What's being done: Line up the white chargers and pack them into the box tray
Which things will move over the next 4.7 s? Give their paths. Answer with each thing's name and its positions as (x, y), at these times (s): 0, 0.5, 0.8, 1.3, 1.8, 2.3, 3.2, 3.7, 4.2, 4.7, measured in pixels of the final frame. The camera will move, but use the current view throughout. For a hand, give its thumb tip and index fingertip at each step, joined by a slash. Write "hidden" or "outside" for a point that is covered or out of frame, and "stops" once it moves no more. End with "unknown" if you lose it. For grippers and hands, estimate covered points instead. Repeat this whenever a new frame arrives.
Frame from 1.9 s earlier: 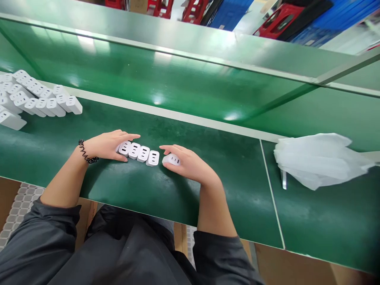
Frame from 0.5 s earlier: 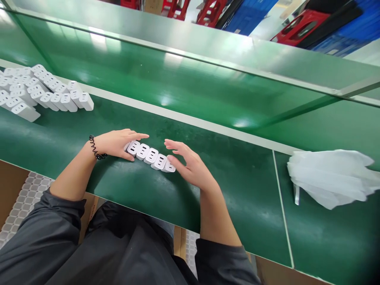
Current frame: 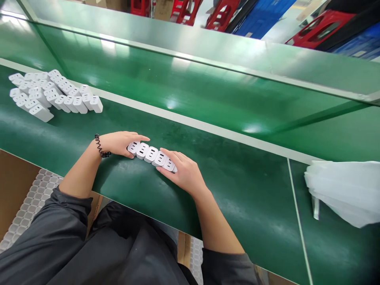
white USB charger: (134, 148) (140, 148) (139, 147) (136, 146) (139, 150) (138, 149) (138, 149) (139, 153) (139, 150) (149, 155)
white USB charger: (142, 150) (149, 152) (148, 150) (146, 150) (148, 150) (149, 151) (147, 154) (147, 154) (147, 154) (157, 156)
white USB charger: (151, 154) (158, 155) (158, 155) (157, 155) (156, 156) (157, 155) (157, 155) (156, 155) (156, 156) (167, 159)
white USB charger: (160, 159) (168, 159) (168, 158) (168, 158) (167, 158) (167, 158) (167, 158) (166, 158) (167, 159) (177, 161)
white USB charger: (170, 165) (178, 163) (178, 163) (178, 162) (177, 163) (177, 163) (177, 163) (176, 163) (177, 163) (188, 165)
left hand: (133, 156)/(148, 140) (144, 162)/(153, 143) (149, 160)/(149, 147) (139, 152)/(158, 142) (141, 159)/(154, 141) (153, 168)/(155, 147) (136, 156)/(152, 142) (148, 166)/(157, 146) (139, 161)/(153, 140) (151, 135)/(152, 117)
right hand: (159, 165)/(160, 150) (166, 164)/(166, 150) (166, 164)/(166, 150) (166, 164)/(165, 150) (165, 164)/(165, 149) (165, 163)/(165, 149) (165, 164)/(165, 149) (165, 164)/(164, 149) (164, 168)/(166, 148) (173, 172)/(172, 145)

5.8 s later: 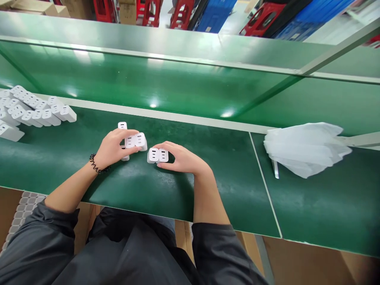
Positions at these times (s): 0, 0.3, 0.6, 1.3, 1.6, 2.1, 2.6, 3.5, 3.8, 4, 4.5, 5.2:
white USB charger: (125, 157) (125, 157) (125, 157) (125, 157) (125, 157) (130, 157) (132, 159) (132, 160) (132, 160) (132, 160) (132, 160) (122, 155)
white USB charger: (131, 142) (115, 129) (114, 130) (115, 129) (114, 130) (114, 130) (114, 130) hidden hidden hidden hidden hidden
white USB charger: (140, 142) (125, 127) (124, 129) (124, 128) (123, 127) (123, 128) (123, 128) hidden hidden hidden hidden hidden
white USB charger: (153, 155) (153, 155) (153, 155) (153, 155) (153, 155) (146, 157) (142, 158) (141, 159) (141, 159) (141, 159) (141, 159) (123, 167)
white USB charger: (163, 155) (166, 145) (165, 143) (147, 133) (133, 127) (133, 127) (133, 127) (134, 127) (91, 132) (60, 134) hidden hidden
left hand: (140, 147)/(138, 134) (126, 133)/(122, 121) (124, 135)/(120, 123) (122, 133)/(122, 122) (127, 134)/(126, 122) (133, 167)/(141, 147) (139, 170)/(144, 149) (134, 130)/(132, 122) (94, 133)/(90, 126) (64, 134)/(59, 128) (110, 156)/(106, 138) (110, 149)/(123, 149)
right hand: (159, 163)/(153, 151) (163, 151)/(162, 141) (164, 146)/(160, 138) (158, 142)/(155, 125) (159, 139)/(153, 129) (145, 165)/(141, 150) (141, 168)/(138, 153) (148, 157)/(142, 142) (147, 158)/(142, 144) (147, 157)/(142, 144) (149, 157)/(143, 144) (126, 173)/(124, 164)

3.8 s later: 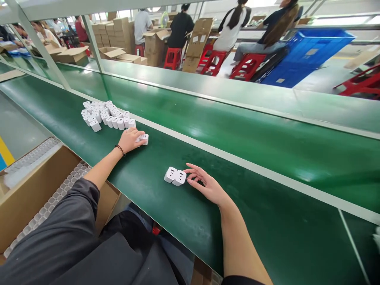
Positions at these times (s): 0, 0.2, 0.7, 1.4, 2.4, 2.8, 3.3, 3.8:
white USB charger: (170, 175) (170, 175) (170, 175) (164, 166) (146, 181) hidden hidden hidden
white USB charger: (179, 178) (179, 178) (179, 178) (162, 176) (144, 191) hidden hidden hidden
white USB charger: (144, 139) (122, 134) hidden hidden hidden hidden hidden hidden
left hand: (145, 141)/(144, 135) (125, 134)/(123, 129) (157, 163)/(159, 147) (160, 157)/(167, 162) (136, 186)/(137, 184) (88, 183)/(87, 182) (101, 186)/(100, 185) (100, 185)/(101, 187)
right hand: (187, 178)/(184, 164) (187, 178)/(184, 165) (190, 178)/(185, 165) (167, 182)/(168, 173) (162, 194)/(158, 184) (172, 183)/(172, 175) (171, 184)/(173, 179) (171, 183)/(173, 178)

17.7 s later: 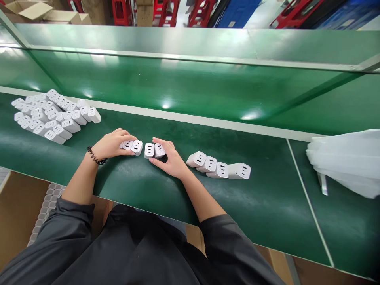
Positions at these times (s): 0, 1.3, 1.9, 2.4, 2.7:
white USB charger: (122, 146) (139, 169) (129, 168) hidden hidden
white USB charger: (128, 146) (143, 160) (138, 164) (142, 160) hidden
white USB charger: (137, 147) (151, 157) (157, 161) (157, 161) (154, 162)
white USB charger: (149, 150) (157, 146) (152, 150) (159, 154) (154, 155)
white USB charger: (159, 150) (164, 148) (159, 143) (160, 147) (161, 150)
left hand: (135, 153)/(136, 142) (140, 176)/(160, 150) (129, 174)/(135, 148) (153, 166)/(146, 140) (153, 163)/(154, 144)
right hand: (151, 159)/(151, 140) (156, 151)/(154, 138) (152, 158)/(148, 144) (164, 161)/(156, 140) (204, 164)/(192, 146)

